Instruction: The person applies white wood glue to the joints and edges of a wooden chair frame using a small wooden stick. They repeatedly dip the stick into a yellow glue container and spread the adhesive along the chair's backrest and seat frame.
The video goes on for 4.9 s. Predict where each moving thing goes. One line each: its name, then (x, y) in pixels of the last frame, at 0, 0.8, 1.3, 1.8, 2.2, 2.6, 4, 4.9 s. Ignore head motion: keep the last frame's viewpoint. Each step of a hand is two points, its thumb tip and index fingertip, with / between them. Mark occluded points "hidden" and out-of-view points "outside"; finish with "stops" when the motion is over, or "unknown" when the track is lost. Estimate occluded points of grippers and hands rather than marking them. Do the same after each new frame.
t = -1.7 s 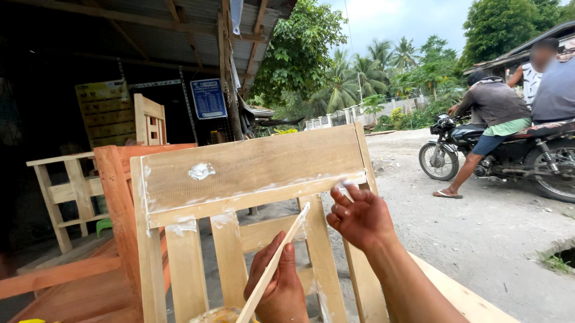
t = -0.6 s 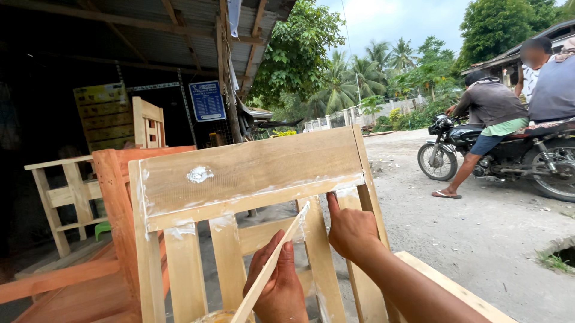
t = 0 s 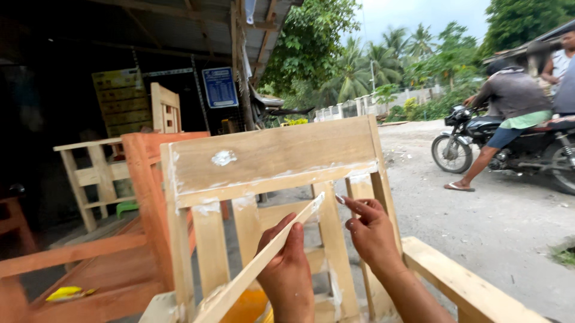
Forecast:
long flat wooden stick: (250, 272) (173, 171) (239, 182) (275, 193) (265, 202) (266, 202) (144, 205) (223, 269)
left hand: (296, 225)/(290, 218) (236, 230)/(235, 231) (250, 258)/(248, 255) (273, 269)/(267, 262) (276, 284)/(269, 276) (276, 284)/(268, 276) (240, 215)/(240, 211) (298, 230)/(292, 222)
right hand: (348, 222)/(340, 197) (307, 237)/(291, 217) (301, 247)/(291, 230) (310, 257)/(297, 238) (319, 256)/(308, 239) (330, 258)/(318, 244) (333, 261)/(320, 247) (356, 235)/(348, 215)

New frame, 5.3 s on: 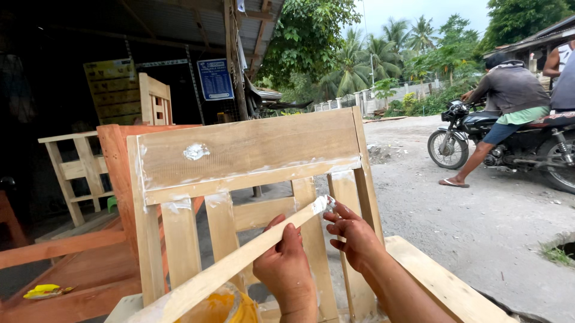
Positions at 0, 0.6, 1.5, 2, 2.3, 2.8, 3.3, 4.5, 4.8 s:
long flat wooden stick: (225, 267) (235, 259) (236, 256) (236, 259) (234, 259) (237, 260) stops
left hand: (289, 226)/(282, 216) (283, 220)/(275, 210) (268, 222)/(261, 213) (261, 232)/(254, 224) (257, 232)/(248, 224) (264, 232)/(256, 225) stops
right hand: (334, 228)/(329, 202) (336, 205)/(332, 185) (339, 180)/(327, 167) (341, 169)/(330, 159) (336, 208)/(332, 183) (337, 200)/(328, 177) (333, 206)/(328, 175) (333, 208)/(330, 177) (326, 211)/(330, 184)

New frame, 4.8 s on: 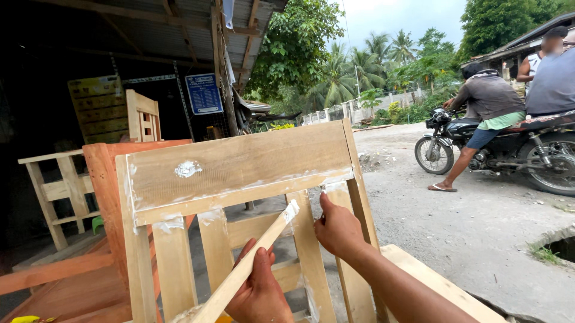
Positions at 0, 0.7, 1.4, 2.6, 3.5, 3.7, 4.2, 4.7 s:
long flat wooden stick: (237, 276) (236, 277) (241, 273) (275, 266) (267, 255) (267, 258) stops
left hand: (260, 252)/(252, 244) (260, 251)/(252, 244) (266, 249)/(258, 240) (303, 239)/(294, 229) (293, 230)/(288, 223) (295, 231)/(290, 224) (298, 231)/(293, 224) (299, 234)/(294, 227)
right hand: (321, 222)/(323, 195) (323, 222)/(327, 187) (326, 215)/(322, 187) (344, 227)/(340, 205) (362, 194)/(353, 172) (360, 195)/(352, 172) (372, 188)/(349, 167) (372, 192)/(353, 180)

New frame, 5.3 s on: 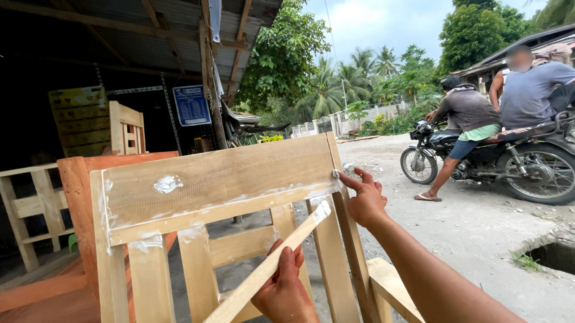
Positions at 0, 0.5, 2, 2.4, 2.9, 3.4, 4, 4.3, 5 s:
long flat wooden stick: (258, 275) (257, 277) (258, 278) (256, 280) (247, 284) (251, 282) (254, 282) stops
left hand: (285, 250)/(280, 242) (286, 251)/(281, 244) (284, 255)/(278, 248) (278, 258)/(272, 251) stops
right hand: (349, 201)/(338, 176) (357, 191)/(342, 176) (345, 207)/(346, 202) (344, 212)/(342, 202) (343, 208)/(332, 197) (343, 211)/(338, 205) (336, 208)/(329, 194) (340, 209)/(333, 196) (343, 213)/(345, 202)

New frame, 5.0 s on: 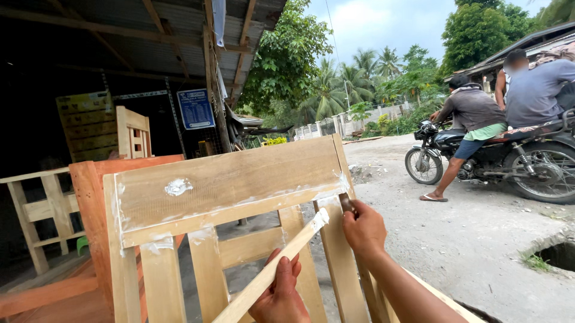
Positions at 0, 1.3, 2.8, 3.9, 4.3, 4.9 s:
long flat wooden stick: (262, 279) (260, 274) (257, 268) (258, 268) (258, 268) (262, 273)
left hand: (283, 260)/(278, 253) (290, 245)/(283, 237) (286, 241)/(281, 235) (290, 240)/(286, 232) (289, 241)/(284, 234) (291, 246)/(286, 239)
right hand: (349, 214)/(351, 203) (346, 198)/(335, 192) (359, 186)/(339, 169) (351, 188)/(335, 160) (353, 191)/(349, 165) (351, 200)/(347, 182)

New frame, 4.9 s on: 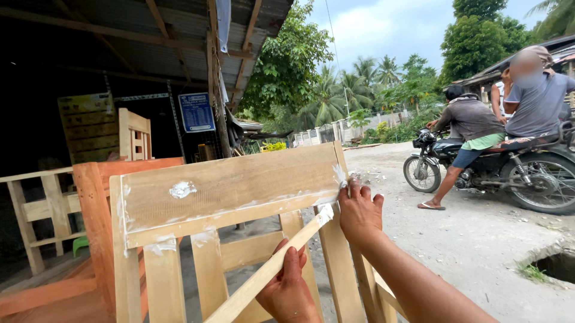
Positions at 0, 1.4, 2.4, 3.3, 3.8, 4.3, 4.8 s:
long flat wooden stick: (261, 276) (264, 280) (255, 291) outside outside outside outside
left hand: (290, 250)/(285, 244) (289, 258)/(282, 251) (286, 263)/(281, 256) (284, 298)/(278, 285) outside/(279, 312) outside outside
right hand: (350, 206)/(346, 188) (351, 215)/(343, 200) (369, 248)/(357, 227) (388, 240)/(381, 227) (413, 269)/(400, 255) outside/(388, 307) outside

